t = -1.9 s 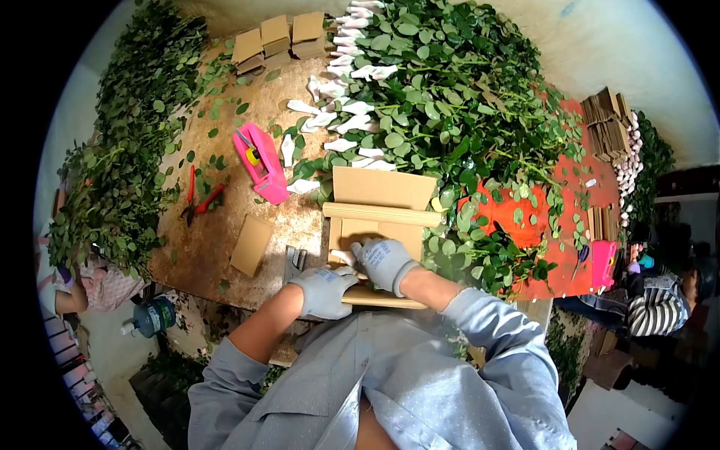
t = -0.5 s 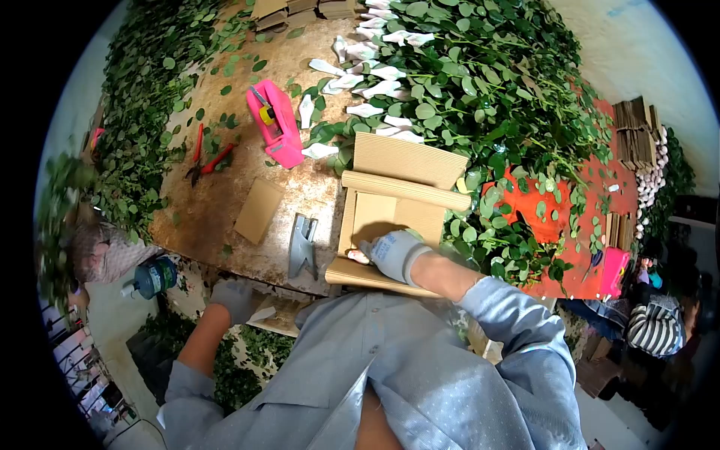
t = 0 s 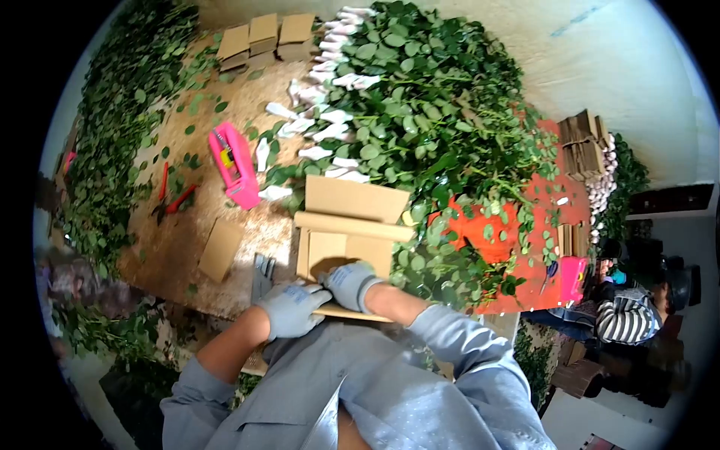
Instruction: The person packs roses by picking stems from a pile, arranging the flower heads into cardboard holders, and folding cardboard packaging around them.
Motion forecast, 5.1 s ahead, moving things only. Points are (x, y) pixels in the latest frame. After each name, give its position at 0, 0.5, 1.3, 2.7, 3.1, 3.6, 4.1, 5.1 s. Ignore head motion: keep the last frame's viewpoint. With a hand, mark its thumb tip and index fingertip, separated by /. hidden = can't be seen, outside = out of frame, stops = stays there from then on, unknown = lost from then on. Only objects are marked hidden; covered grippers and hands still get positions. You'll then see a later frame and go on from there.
leafy pink rose: (441, 96) (450, 95) (448, 200) (407, 276) (407, 275) (407, 276) (403, 277) (424, 280)
white bud sleeve: (362, 82) (361, 81) (283, 199) (314, 276) (315, 278) (312, 276) (256, 246) (256, 246)
left hand: (319, 319)/(327, 295) (315, 315)/(327, 297) (319, 310)/(326, 297) (311, 285)/(313, 267) (297, 281)/(297, 275) (287, 282)/(290, 276) (322, 327)/(333, 290) (323, 323)/(327, 290)
right hand: (332, 288)/(327, 283) (403, 104)/(404, 97) (438, 193)/(434, 170) (334, 280)/(325, 266) (323, 284)/(326, 263) (328, 278)/(325, 262) (327, 280)/(325, 271) (367, 275)/(361, 265)

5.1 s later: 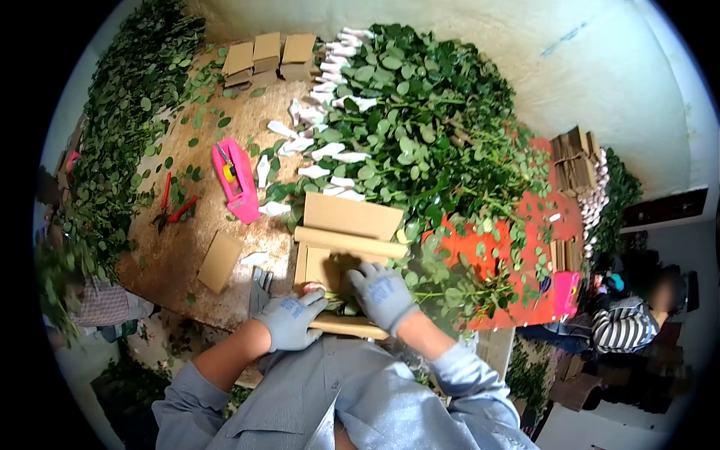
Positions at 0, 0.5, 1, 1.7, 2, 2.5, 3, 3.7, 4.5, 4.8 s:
leafy pink rose: (416, 292) (410, 291) (405, 294) (395, 308) (410, 293) stops
leafy pink rose: (439, 121) (439, 121) (437, 110) (468, 75) (516, 69) (547, 136) (482, 149) (437, 168) stops
leafy pink rose: hidden hidden hidden hidden hidden hidden hidden (539, 138) (494, 118) (514, 146)
white bud sleeve: hidden hidden hidden hidden hidden hidden hidden (464, 84) (407, 75) (399, 121)
white bud sleeve: (360, 103) (360, 103) (360, 97) (384, 50) (382, 41) (482, 70) (401, 124) (367, 153) stops
left hand: (318, 334)/(323, 302) (319, 333)/(322, 305) (315, 330)/(327, 305) (303, 333)/(310, 313) (312, 328)/(322, 302) (310, 326)/(323, 304) (312, 327)/(324, 303) (312, 325)/(325, 302) (312, 326)/(321, 306) (313, 320)/(322, 300)
right hand: (362, 289)/(357, 280) (393, 294)/(392, 286) (402, 108)/(402, 101) (438, 80)/(432, 68) (468, 78)/(466, 61) (521, 134)/(522, 115) (444, 150)/(442, 146) (505, 127)/(507, 120) (454, 121)/(453, 101) (471, 174)/(466, 138)

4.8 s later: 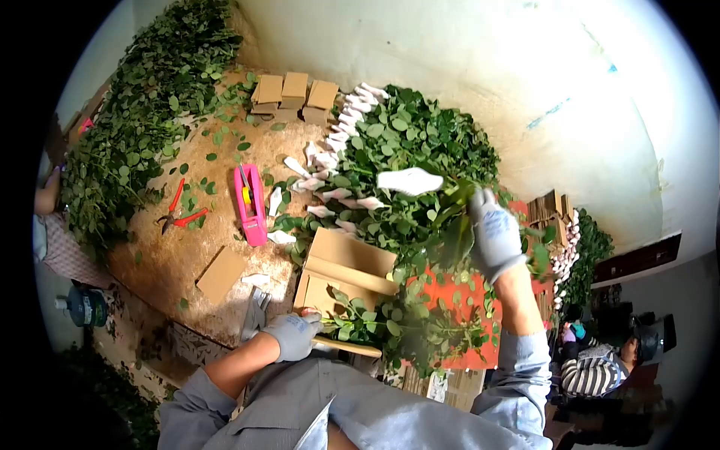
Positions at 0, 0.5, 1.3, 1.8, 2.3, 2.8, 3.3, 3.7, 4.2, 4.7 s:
leafy pink rose: (495, 208) (392, 314) stops
white bud sleeve: (409, 181) (308, 305) (306, 310) (303, 306) (283, 278) stops
left hand: (311, 340)/(320, 324) (307, 343)/(318, 326) (312, 309)/(314, 295) (297, 299)/(300, 297) (293, 311)/(290, 291) (309, 350)/(320, 322) stops
right hand: (462, 228)/(460, 200) (362, 311)/(362, 303) (330, 310)/(322, 293) (333, 306)/(323, 292) (327, 310)/(324, 301) (328, 310)/(325, 301) (334, 313)/(322, 294) (411, 206)/(409, 202) (413, 205)/(414, 198) (412, 213)/(410, 213)

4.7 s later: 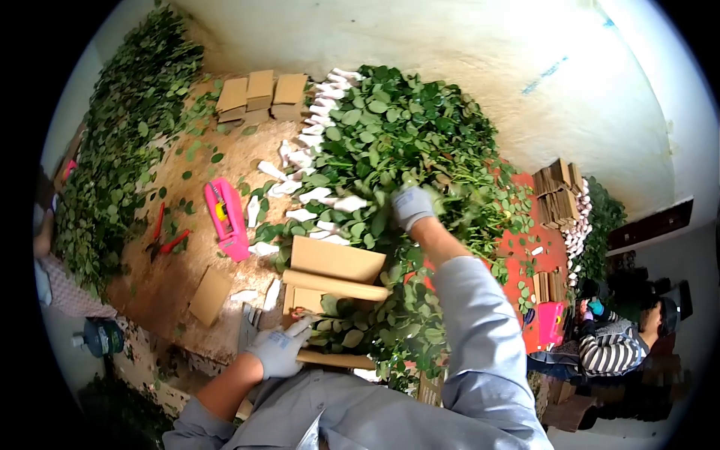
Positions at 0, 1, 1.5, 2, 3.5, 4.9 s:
leafy pink rose: (430, 205) (387, 316) stops
leafy pink rose: hidden (405, 227) (405, 227) (405, 227) (405, 227) (414, 202)
white bud sleeve: (350, 204) (306, 300) (300, 302) (302, 303) (245, 295) (245, 295)
left hand: (301, 362)/(306, 335) (302, 363)/(306, 331) (307, 336)/(308, 306) (287, 305)/(290, 297) (306, 342)/(315, 328) (301, 343)/(308, 323)
right hand: (400, 204)/(399, 203) (335, 319)/(334, 308) (320, 307)/(316, 295) (320, 303)/(315, 291) (315, 306)/(314, 298) (388, 206)/(390, 200)

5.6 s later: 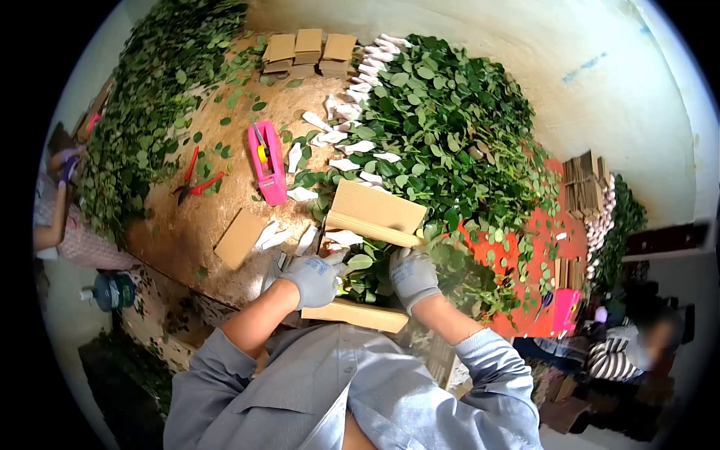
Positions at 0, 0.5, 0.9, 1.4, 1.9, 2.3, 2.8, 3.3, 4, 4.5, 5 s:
leafy pink rose: (433, 256) (423, 258) stops
white bud sleeve: (306, 240) (306, 240) (306, 240) (306, 240) (306, 240) (306, 240) (306, 240) (306, 240) (306, 240) (311, 232) (291, 239)
white bud sleeve: (344, 237) (336, 235) (333, 234) (332, 233) (307, 225) (307, 225) (307, 225) (307, 225) (307, 225) (299, 228) (292, 232)
left hand: (334, 281)/(336, 271) (337, 283)/(343, 268) (319, 241)/(316, 236) (324, 231)/(324, 240) (340, 276)/(349, 259) (334, 278)/(345, 262) (336, 292)/(345, 281) (338, 288)/(345, 276) (329, 279)/(336, 265) (306, 241)/(303, 225) (279, 249)/(283, 237)
right hand: (403, 264)/(406, 258) (352, 249)/(359, 241) (355, 248)/(358, 237) (355, 248)/(354, 230) (358, 248)/(351, 231) (358, 249)/(346, 230) (352, 262)/(353, 253) (354, 261)/(354, 250) (360, 260)/(358, 245) (351, 292)/(352, 271) (359, 296)/(359, 284)

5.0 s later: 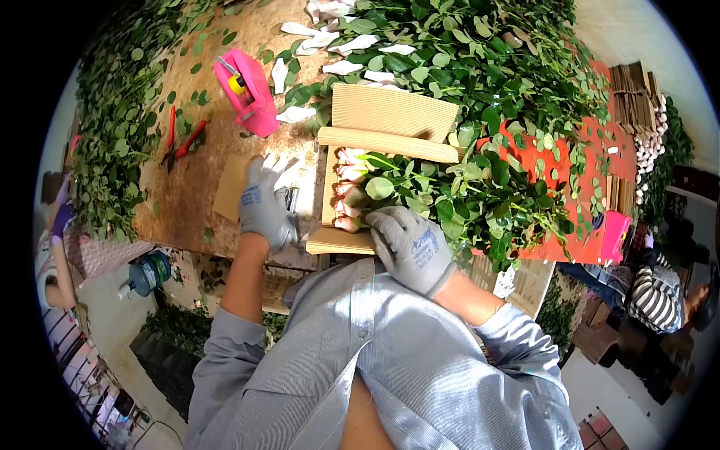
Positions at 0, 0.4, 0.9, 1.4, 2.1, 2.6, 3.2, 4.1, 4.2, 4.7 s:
white bud sleeve: (270, 166) (269, 172) (267, 179) (233, 288) hidden hidden hidden hidden hidden hidden
white bud sleeve: (289, 172) (282, 174) (273, 177) (237, 299) hidden hidden hidden hidden hidden hidden
white bud sleeve: (279, 169) (274, 175) (268, 184) (235, 294) hidden hidden hidden hidden hidden hidden
white bud sleeve: (287, 164) (281, 168) (273, 173) (230, 282) hidden hidden hidden hidden hidden hidden
left hand: (277, 188)/(279, 172) (283, 183)/(287, 173) (265, 192)/(261, 183) (237, 297)/(234, 287) (276, 299)/(272, 301) (274, 280)/(273, 291) (284, 297)/(288, 292) (353, 199)/(365, 169) (348, 203)/(359, 178) (356, 216)/(373, 180)
right hand: (376, 237)/(375, 220) (377, 238)/(377, 221) (380, 237)/(378, 222) (377, 236)/(378, 221) (375, 228)/(376, 220) (381, 211)/(390, 209) (384, 215)/(396, 211) (489, 206)/(492, 194) (487, 205)/(488, 194) (493, 175)/(492, 168)

